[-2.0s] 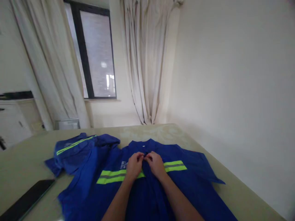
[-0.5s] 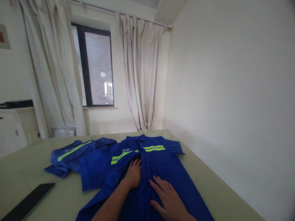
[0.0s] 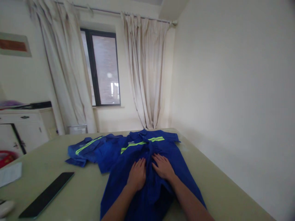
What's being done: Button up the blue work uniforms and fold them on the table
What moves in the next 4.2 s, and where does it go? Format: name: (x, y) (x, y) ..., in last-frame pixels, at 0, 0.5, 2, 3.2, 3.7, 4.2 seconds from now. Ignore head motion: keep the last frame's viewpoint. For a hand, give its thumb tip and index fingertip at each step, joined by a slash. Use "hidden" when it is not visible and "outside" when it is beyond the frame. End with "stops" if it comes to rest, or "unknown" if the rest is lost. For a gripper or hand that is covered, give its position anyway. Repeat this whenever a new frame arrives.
blue work shirt with reflective stripes: (149, 167) (151, 171) (143, 178) (104, 155) stops
left hand: (145, 166)/(146, 159) (147, 181)/(150, 175) (136, 154)/(141, 154) unknown
right hand: (152, 163)/(152, 156) (155, 174)/(154, 165) (196, 165)/(195, 162) (131, 187)/(128, 179) (132, 196)/(129, 177) (132, 184)/(133, 166)

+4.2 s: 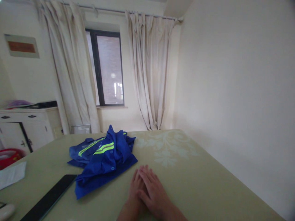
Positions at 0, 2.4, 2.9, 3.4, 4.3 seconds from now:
blue work shirt with reflective stripes: (108, 158) (148, 169) (146, 173) (148, 180) (150, 167)
left hand: (148, 181)/(148, 170) (127, 136)/(124, 130) outside/(158, 202) unknown
right hand: (138, 193)/(138, 172) (187, 152)/(180, 150) (172, 163)/(175, 152) (184, 151)/(181, 150) (165, 172)/(166, 169)

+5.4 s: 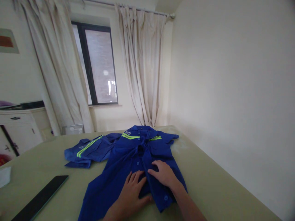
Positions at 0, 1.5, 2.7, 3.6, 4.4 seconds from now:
left hand: (151, 197)/(150, 177) (144, 186)/(152, 179) (140, 175)/(146, 169) (137, 169)/(138, 171) (139, 175)/(143, 175)
right hand: (149, 171)/(151, 165) (145, 163)/(144, 160) (148, 160)/(149, 155) (143, 168)/(141, 171) (142, 168)/(143, 170)

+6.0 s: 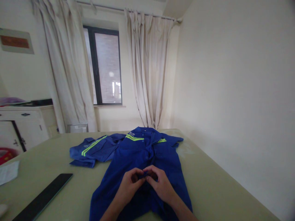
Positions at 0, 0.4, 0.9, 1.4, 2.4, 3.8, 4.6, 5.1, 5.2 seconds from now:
left hand: (145, 178)/(144, 175) (144, 178)/(142, 177) (144, 178)/(142, 178) (145, 179)/(145, 179) (146, 178)/(144, 177) (144, 178)/(145, 170) (142, 182)/(143, 181) (144, 180)/(145, 186) (144, 176)/(144, 185)
right hand: (147, 177)/(143, 171) (147, 177)/(142, 173) (146, 177)/(143, 174) (148, 179)/(143, 170) (148, 177)/(145, 176) (147, 173)/(150, 179) (146, 177)/(146, 183) (145, 175)/(146, 181) (146, 172)/(148, 180)

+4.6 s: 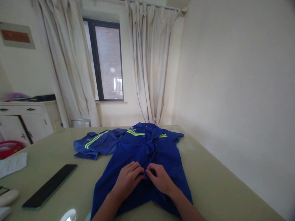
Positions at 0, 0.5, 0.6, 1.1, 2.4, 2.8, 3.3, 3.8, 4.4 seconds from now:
left hand: (143, 174)/(144, 174) (145, 172)/(146, 178) (145, 169)/(145, 177) (156, 191)/(155, 194) (146, 183)/(151, 175) (145, 175)/(146, 176) (147, 169)/(148, 170) (147, 167)/(146, 168) (149, 170)/(146, 174)
right hand: (146, 170)/(147, 175) (146, 167)/(147, 173) (146, 165)/(148, 173) (149, 176)/(146, 166) (147, 167)/(148, 163) (150, 169)/(149, 168) (148, 165)/(149, 164) (153, 160)/(154, 156) (150, 161)/(152, 163)

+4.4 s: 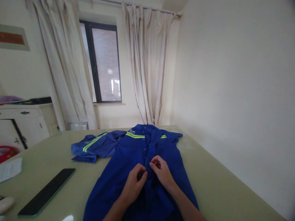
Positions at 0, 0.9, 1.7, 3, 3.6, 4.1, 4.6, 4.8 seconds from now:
left hand: (148, 171)/(146, 176) (147, 179)/(148, 176) (144, 171)/(146, 170) (146, 176)/(145, 171) (142, 170)/(144, 170) (143, 172)/(146, 171) (145, 169)/(146, 170) (146, 170)/(145, 170)
right hand: (149, 163)/(151, 164) (150, 172)/(148, 169) (148, 168)/(147, 168) (149, 168)/(148, 170) (152, 168)/(150, 170) (147, 171)/(145, 172) (147, 172)/(144, 175) (146, 172)/(145, 174)

